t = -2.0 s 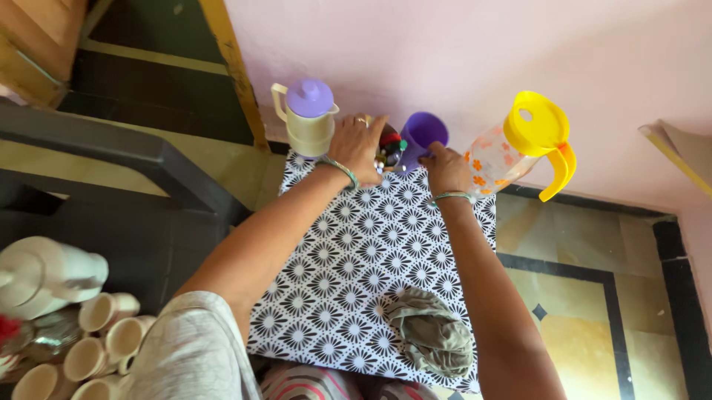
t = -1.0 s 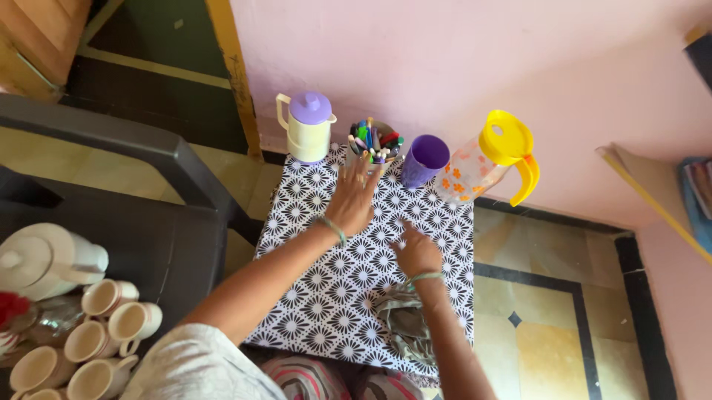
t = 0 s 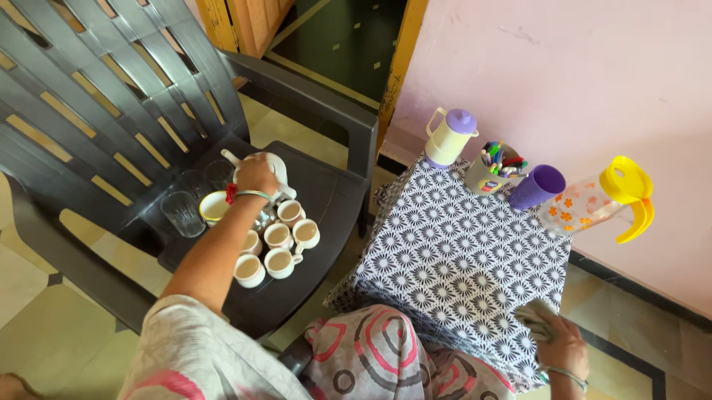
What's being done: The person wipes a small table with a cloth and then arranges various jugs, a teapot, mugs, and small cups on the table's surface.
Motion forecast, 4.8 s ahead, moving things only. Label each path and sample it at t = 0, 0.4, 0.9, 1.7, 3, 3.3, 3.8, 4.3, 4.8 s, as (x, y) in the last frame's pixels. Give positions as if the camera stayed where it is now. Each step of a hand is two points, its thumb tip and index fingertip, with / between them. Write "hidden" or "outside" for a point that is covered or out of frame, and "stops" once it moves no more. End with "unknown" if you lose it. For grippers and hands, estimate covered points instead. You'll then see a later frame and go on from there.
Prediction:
grey cloth: (536, 320) (504, 305) (255, 291) (223, 296) stops
white teapot: (263, 176) (262, 175) (261, 176) (321, 158) (495, 214) (495, 214) (496, 208) (497, 205) (487, 204)
left hand: (274, 173)/(266, 158) (269, 197)/(270, 152) (263, 204)/(274, 151) (323, 188)/(332, 130) (492, 242)/(498, 194) (492, 239)/(499, 192) (494, 235)/(500, 187) (497, 231)/(500, 183) (450, 152)/(451, 156)
right hand: (539, 330)/(545, 311) (508, 319)/(511, 298) (268, 306)/(255, 276) (341, 190)/(344, 190) (500, 246)/(509, 240) (505, 245)/(514, 242) (509, 248)/(513, 246) (504, 245)/(501, 237) (502, 246)/(494, 235)

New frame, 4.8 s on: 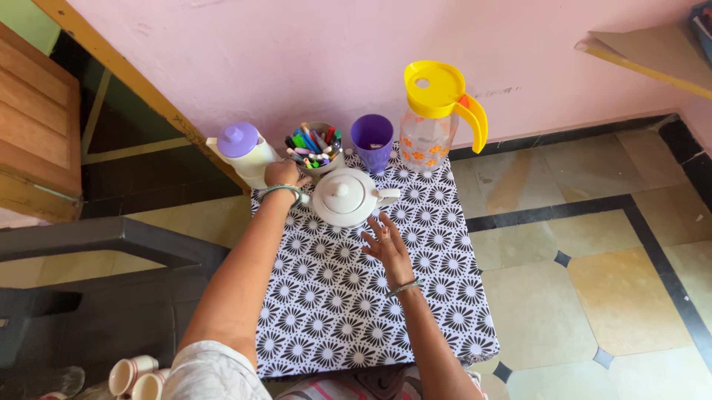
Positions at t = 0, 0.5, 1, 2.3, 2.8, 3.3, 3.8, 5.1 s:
white teapot: (344, 197) (344, 197) (344, 197) (340, 195) (359, 193) stops
pen holder with pens: (317, 150) (312, 153) (302, 156) (309, 155) stops
yellow-rimmed floral mug: outside outside outside outside outside outside outside (176, 311)
glass vase with red flower: outside outside outside outside outside outside (105, 396) (326, 285)
left hand: (291, 160)/(298, 160) (296, 160)/(296, 165) (280, 158)/(285, 168) (379, 167)/(377, 141) (332, 256)/(333, 222) outside outside (170, 326)/(162, 327)
right hand: (386, 230)/(383, 214) (390, 226)/(379, 215) (388, 227)/(378, 218) (396, 223)/(384, 216) (387, 231)/(385, 213) (280, 334)/(272, 323) (133, 395)/(135, 357) (336, 279)/(344, 256)

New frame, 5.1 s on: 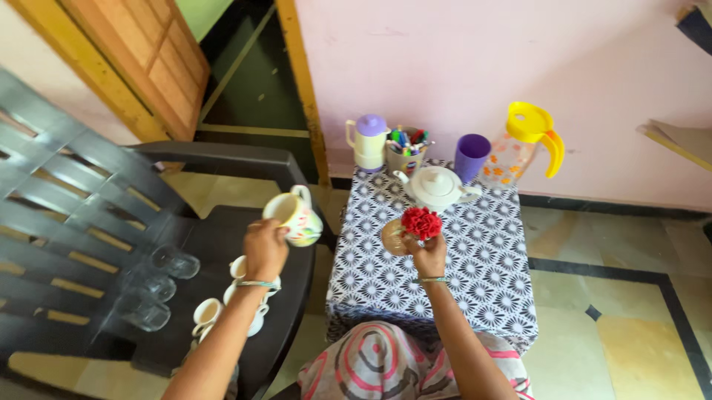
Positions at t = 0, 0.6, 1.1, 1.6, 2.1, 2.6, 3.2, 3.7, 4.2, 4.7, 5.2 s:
yellow-rimmed floral mug: (294, 218) (417, 221) (427, 223) (422, 221) (420, 220) (419, 220) (418, 221) (388, 212) (353, 189) (360, 178) (364, 182)
glass vase with red flower: (408, 231) (465, 223) (473, 221) (467, 225) (503, 195) (497, 186) (502, 192) stops
left hand: (284, 228)/(279, 227) (406, 237)/(403, 233) (415, 240)/(419, 234) (438, 250)/(409, 207) (440, 243)/(407, 206) (438, 238)/(410, 210) (434, 240)/(410, 208) (408, 220)/(380, 204) (370, 194)/(334, 188) (376, 189)/(341, 178) (405, 252)/(381, 226)
right hand: (406, 237)/(417, 222) (459, 233)/(472, 221) (468, 228)/(482, 219) (459, 237)/(481, 228) (503, 197)/(524, 193) (494, 194)/(516, 182) (454, 228)/(452, 222) (438, 237)/(441, 225) (413, 258)/(418, 246) (418, 248)/(420, 242) (412, 260)/(418, 237)

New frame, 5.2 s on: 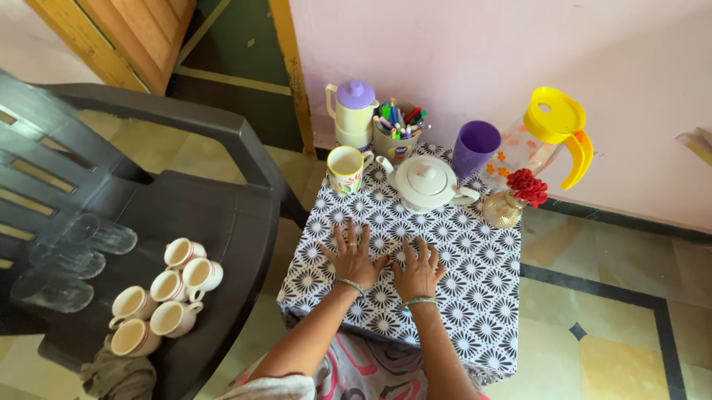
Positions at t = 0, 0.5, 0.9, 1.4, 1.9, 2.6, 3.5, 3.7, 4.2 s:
clear drinking glass: (56, 292) (56, 292) (56, 292) (53, 289) (97, 276) (278, 256) (450, 270) (454, 271) (451, 260)
clear drinking glass: (72, 261) (72, 261) (72, 261) (72, 261) (72, 261) (95, 246) (351, 238) (372, 231) (369, 233)
clear drinking glass: (106, 236) (106, 236) (106, 236) (106, 236) (106, 236) (143, 234) (377, 247) (397, 243) (397, 241)
left hand: (388, 257)/(364, 224) (349, 268)/(329, 233) (185, 243)/(174, 233) (99, 284)/(97, 280) (181, 270)/(183, 266) (134, 244)/(131, 245) (360, 252)/(363, 255) (383, 246)/(383, 250) (384, 246)/(390, 243)
right hand: (394, 268)/(405, 242) (380, 283)/(409, 240) (391, 276)/(407, 249) (393, 277)/(408, 251) (201, 291)/(175, 257) (315, 273)/(322, 270) (440, 276)/(447, 274) (435, 280)/(459, 259) (426, 265)/(456, 247)

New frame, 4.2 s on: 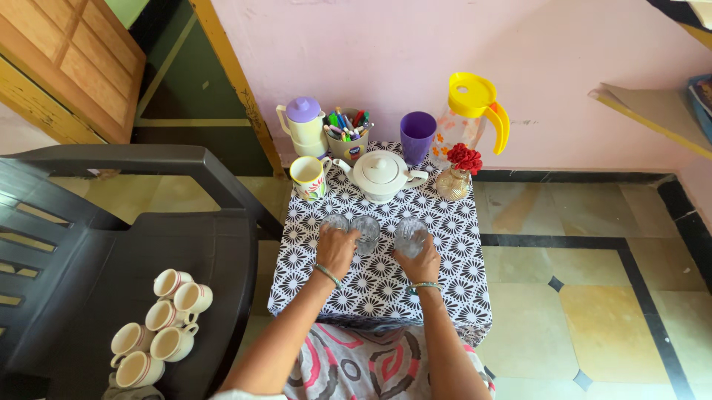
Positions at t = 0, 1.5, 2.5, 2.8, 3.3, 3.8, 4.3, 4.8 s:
clear drinking glass: (411, 238) (465, 207) stops
clear drinking glass: (335, 229) (331, 228) (303, 210) (302, 202) stops
clear drinking glass: (364, 233) (362, 233) (366, 234) (354, 226) (362, 223) (385, 111) (383, 142) (386, 137)
left hand: (352, 239)/(356, 235) (340, 238)/(320, 219) (320, 218)/(294, 205) (319, 211)/(295, 198) (303, 213)/(272, 198) (304, 217)/(283, 201) (308, 213)/(291, 197) (308, 214)/(290, 197)
right hand: (395, 250)/(419, 229) (450, 216)/(479, 204) (357, 253)/(376, 221) (342, 242)/(369, 204) (359, 231)/(375, 200) (390, 122)/(399, 87) (390, 152)/(393, 122) (389, 151)/(391, 111)

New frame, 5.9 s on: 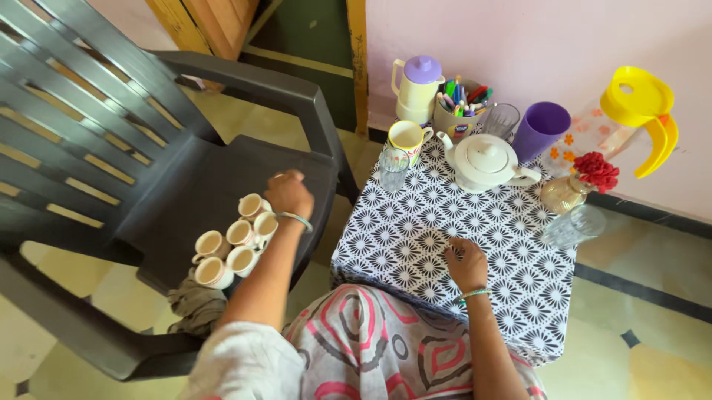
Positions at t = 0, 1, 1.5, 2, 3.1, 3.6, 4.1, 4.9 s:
small white teacup: (254, 207) (268, 185) (348, 191) (431, 197) (433, 205) stops
small white teacup: (266, 226) (290, 207) (427, 226) (483, 228) stops
small white teacup: (240, 232) (240, 232) (240, 232) (240, 232) (240, 232) (242, 234) (240, 216) (454, 237)
small white teacup: (211, 246) (211, 246) (211, 246) (211, 246) hidden (213, 242) (212, 225) (426, 229)
small white teacup: (243, 260) (243, 260) (243, 260) (243, 260) (243, 260) (248, 261) (250, 246) (447, 269)
small white teacup: (212, 272) (212, 272) (212, 272) (212, 272) (212, 272) (222, 277) (222, 259) hidden
left hand: (300, 188)/(299, 176) (280, 197)/(284, 193) (421, 216)/(417, 219) (437, 219)/(435, 215) (223, 265)/(242, 244) (221, 265)/(237, 265) (222, 240)/(237, 241) (429, 258)/(430, 260)
right hand: (447, 250)/(452, 242) (449, 244)/(451, 238) (424, 261)/(425, 235) (464, 238)/(477, 235) (493, 242)/(504, 229) (492, 243)/(502, 231) (507, 245)/(513, 234) (493, 248)/(496, 229)

